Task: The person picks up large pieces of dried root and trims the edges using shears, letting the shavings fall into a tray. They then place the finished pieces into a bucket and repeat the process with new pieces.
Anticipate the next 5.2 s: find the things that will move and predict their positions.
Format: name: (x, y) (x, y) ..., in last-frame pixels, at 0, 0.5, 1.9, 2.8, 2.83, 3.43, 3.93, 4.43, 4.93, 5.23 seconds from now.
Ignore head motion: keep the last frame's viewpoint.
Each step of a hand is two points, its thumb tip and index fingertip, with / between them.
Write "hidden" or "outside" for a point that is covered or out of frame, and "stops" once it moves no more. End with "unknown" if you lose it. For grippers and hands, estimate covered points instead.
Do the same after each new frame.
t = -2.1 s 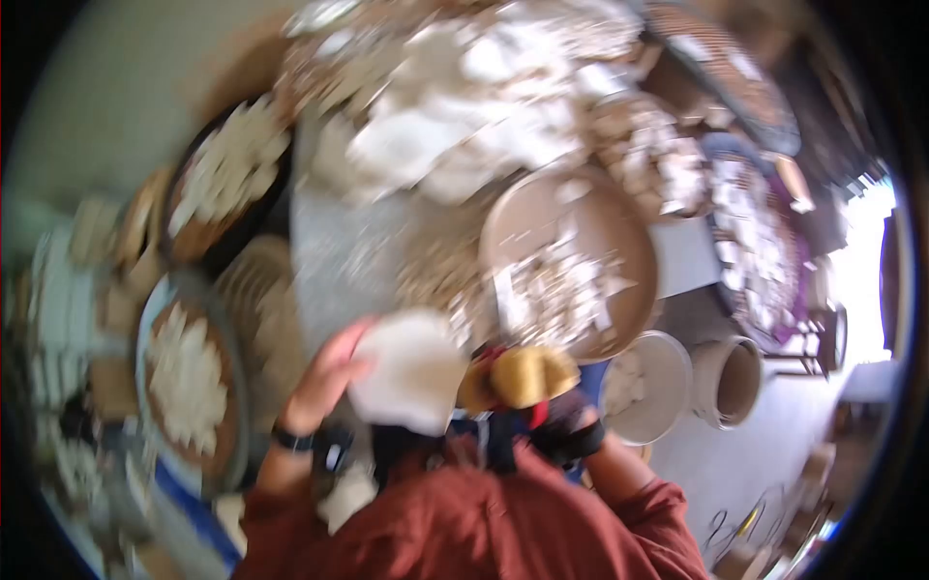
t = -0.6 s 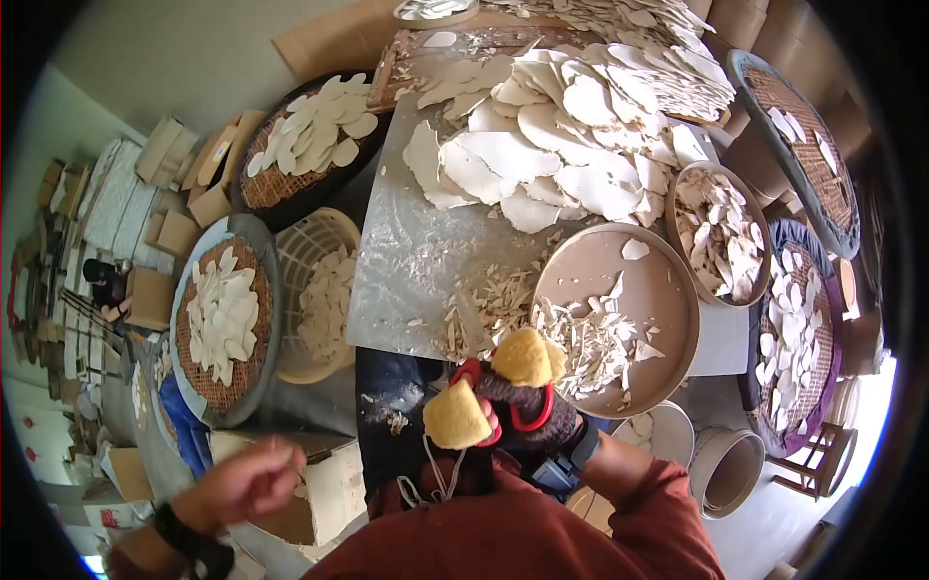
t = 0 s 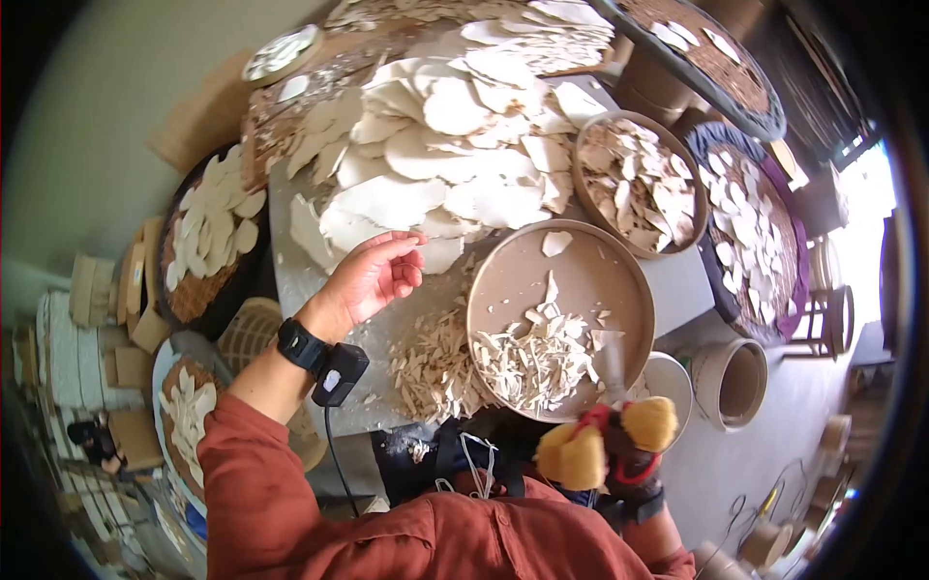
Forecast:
red shears with yellow padded handles: (610, 423) (704, 528) (503, 488) (458, 484) (455, 486) (431, 489) (431, 498) (458, 484) (454, 489) (476, 490)
rough-edged round root slice: hidden hidden (362, 309) (278, 469) (275, 474) (313, 513) hidden hidden hidden hidden
small elongated root slice: hidden hidden hidden (372, 341) (372, 341) (372, 341) (372, 341) (333, 389) hidden hidden
left hand: (405, 242)/(418, 239) (446, 142)/(452, 148) (366, 338)/(342, 328) (275, 486)/(263, 471) (275, 491)/(263, 476) (309, 526)/(310, 517) (277, 451)/(285, 437) (315, 400)/(317, 401) (290, 510)/(277, 498) (371, 319)/(349, 290)
right hand: (616, 433)/(606, 418) (708, 480)/(706, 473) (506, 509)/(500, 490) (460, 512)/(452, 493) (456, 513)/(448, 494) (421, 494)/(422, 486) (438, 520)/(432, 506) (458, 512)/(454, 488) (463, 516)/(449, 496) (477, 509)/(469, 491)

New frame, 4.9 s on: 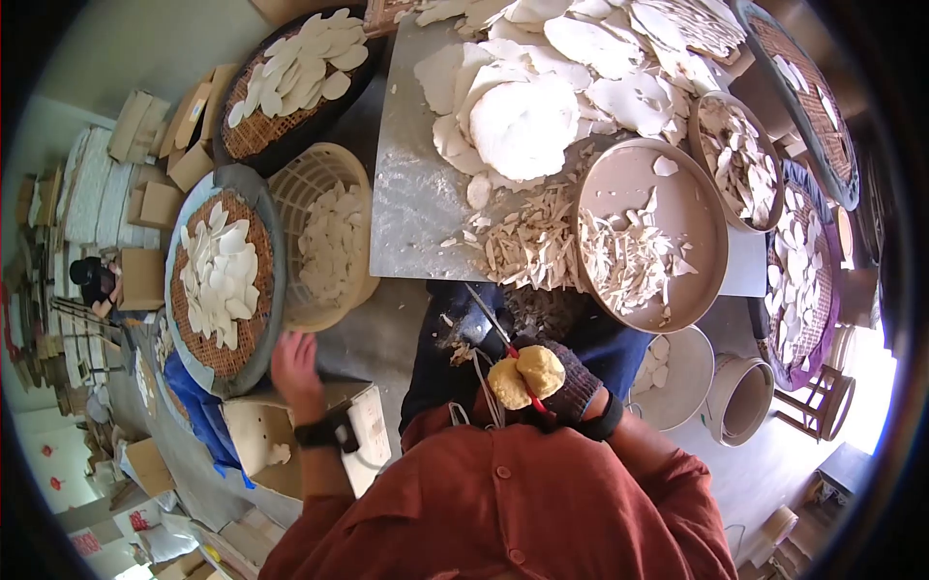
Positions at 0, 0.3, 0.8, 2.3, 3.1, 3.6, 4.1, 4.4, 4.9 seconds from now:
red shears with yellow padded handles: (517, 360) (545, 362) (578, 346) (536, 310) (535, 317) (525, 314) stops
large round white root slice: (523, 129) (522, 127) (482, 191) (458, 242) (458, 253) (450, 246) (449, 256) (455, 261) (453, 276)
left hand: (308, 347)/(297, 330) (503, 146)/(486, 116) (457, 211)/(442, 189) (453, 268)/(410, 226) (448, 274)/(419, 224) (439, 265)/(399, 230) (444, 264)/(418, 224) (447, 268)/(431, 223) (448, 275)/(440, 227)
right hand: (515, 395)/(509, 366) (541, 385)/(536, 363) (581, 343)/(567, 323) (528, 323)/(513, 309) (521, 326)/(507, 322) (509, 336)/(501, 320) (504, 345)/(500, 327) (501, 334)/(499, 321) (500, 347)/(500, 330)

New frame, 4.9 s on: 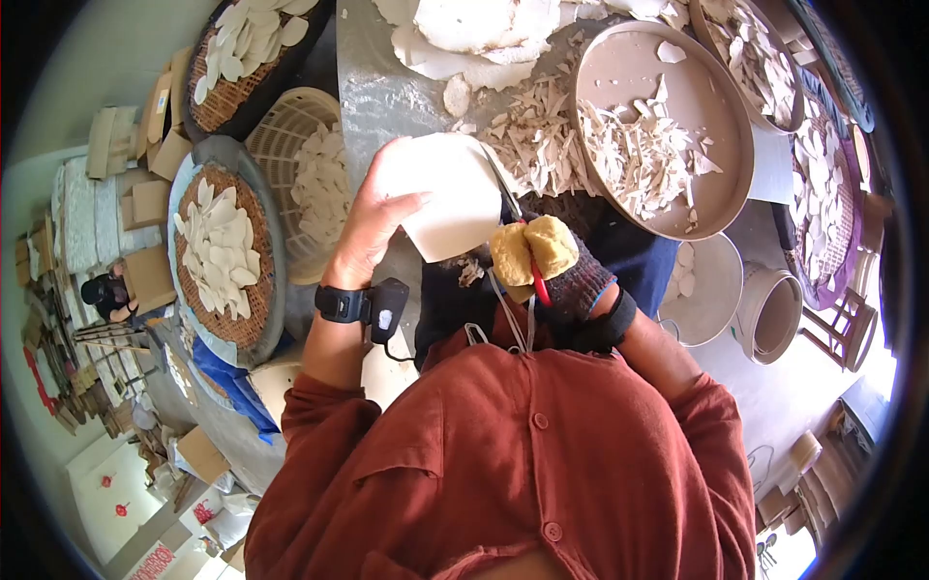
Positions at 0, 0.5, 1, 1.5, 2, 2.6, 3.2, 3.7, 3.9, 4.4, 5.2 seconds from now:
large round white root slice: (441, 194) (446, 205) (457, 184) (450, 175) (445, 175) (448, 187) (442, 170) (412, 177) (427, 175) (424, 166) (433, 178)
left hand: (430, 194)/(412, 141) (436, 204)/(430, 147) (442, 208)/(404, 146) (423, 206)/(390, 168) (434, 206)/(400, 161) (429, 211)/(411, 161) (412, 188)/(374, 153) (427, 192)/(380, 153) (427, 195)/(385, 151) (425, 188)/(379, 151) (425, 198)/(400, 139)
right hand: (505, 269)/(503, 249) (512, 267)/(508, 255) (514, 246)/(508, 234) (517, 239)/(508, 227) (501, 255)/(494, 230) (510, 255)/(503, 242) (517, 236)/(501, 234) (535, 228)/(514, 257) (515, 245)/(505, 243) (515, 263)/(503, 241) (522, 284)/(515, 261)

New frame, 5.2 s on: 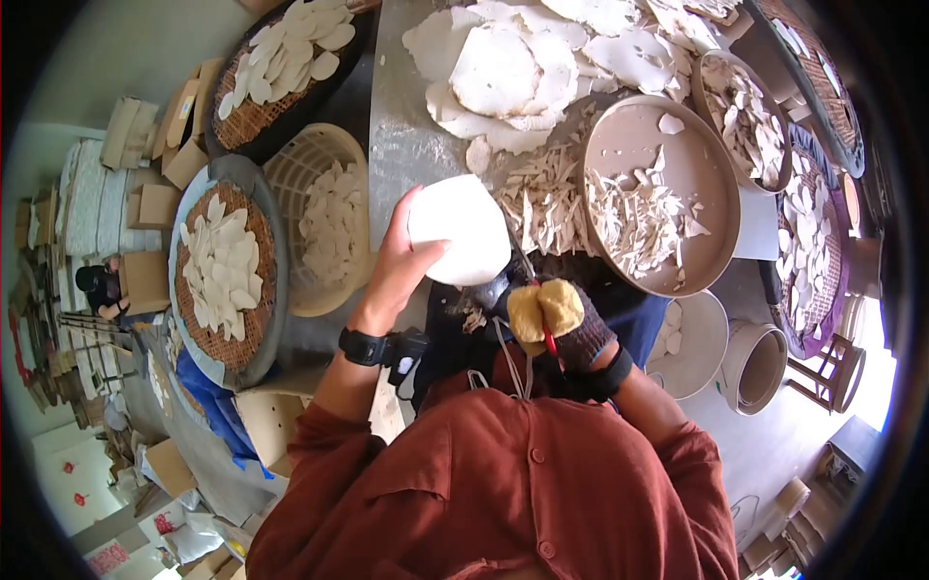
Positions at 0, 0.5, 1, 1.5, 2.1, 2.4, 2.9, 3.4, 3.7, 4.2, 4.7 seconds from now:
red shears with yellow padded handles: (537, 290) (544, 294) (541, 304) (535, 271) (526, 280) (527, 268) (530, 274) (525, 261) (524, 267) (532, 257) (533, 262)
large round white root slice: (460, 229) (274, 16) hidden hidden hidden hidden hidden hidden hidden hidden hidden
brown-edged white root slice: (493, 71) (493, 71) (477, 101) (460, 194) (454, 199) (455, 206) (462, 216) (460, 213) (455, 211) (464, 226) (465, 231)
left hand: (447, 246)/(428, 189) (416, 104)/(411, 84) (455, 110)/(454, 100) (470, 221)/(429, 188) (470, 226)/(433, 190) (466, 223)/(422, 186) (466, 229)/(425, 180) (467, 235)/(421, 193) (456, 236)/(424, 184) (457, 245)/(438, 187) (453, 254)/(449, 190)
right hand: (524, 331)/(519, 311) (537, 321)/(531, 305) (538, 332)/(531, 310) (543, 277)/(522, 266) (515, 294)/(499, 290) (508, 302)/(501, 281) (507, 311)/(502, 279) (502, 296)/(497, 274) (504, 310)/(495, 279) (513, 276)/(504, 273) (505, 294)/(506, 279)

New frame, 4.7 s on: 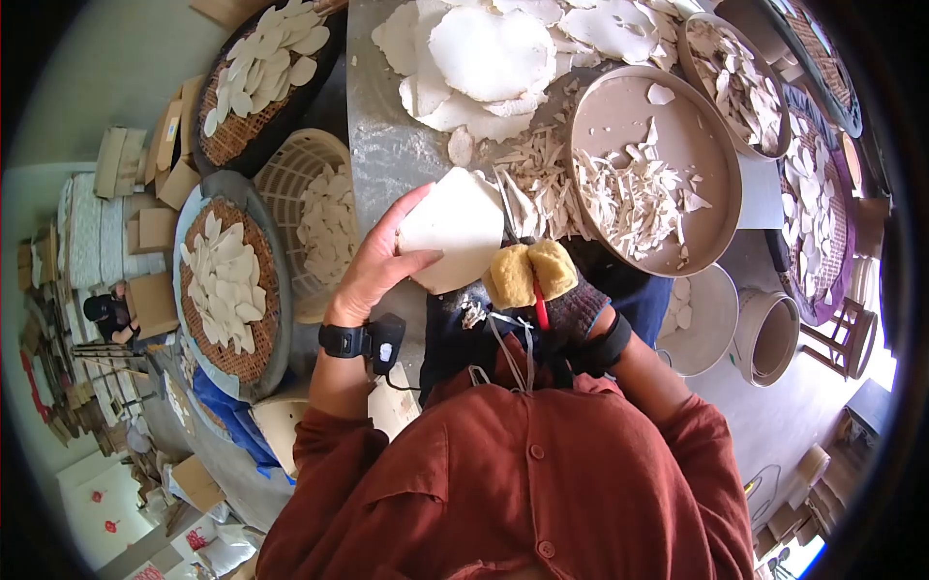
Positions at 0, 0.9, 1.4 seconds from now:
red shears with yellow padded handles: (525, 254) (521, 260) (509, 278)
brown-edged white root slice: (451, 229) (440, 214) (411, 212)
left hand: (439, 256)/(428, 189) (429, 236)/(393, 198) (402, 231)/(371, 203)
right hand: (500, 290)/(499, 274) (503, 295)/(496, 275) (505, 296)/(502, 304)

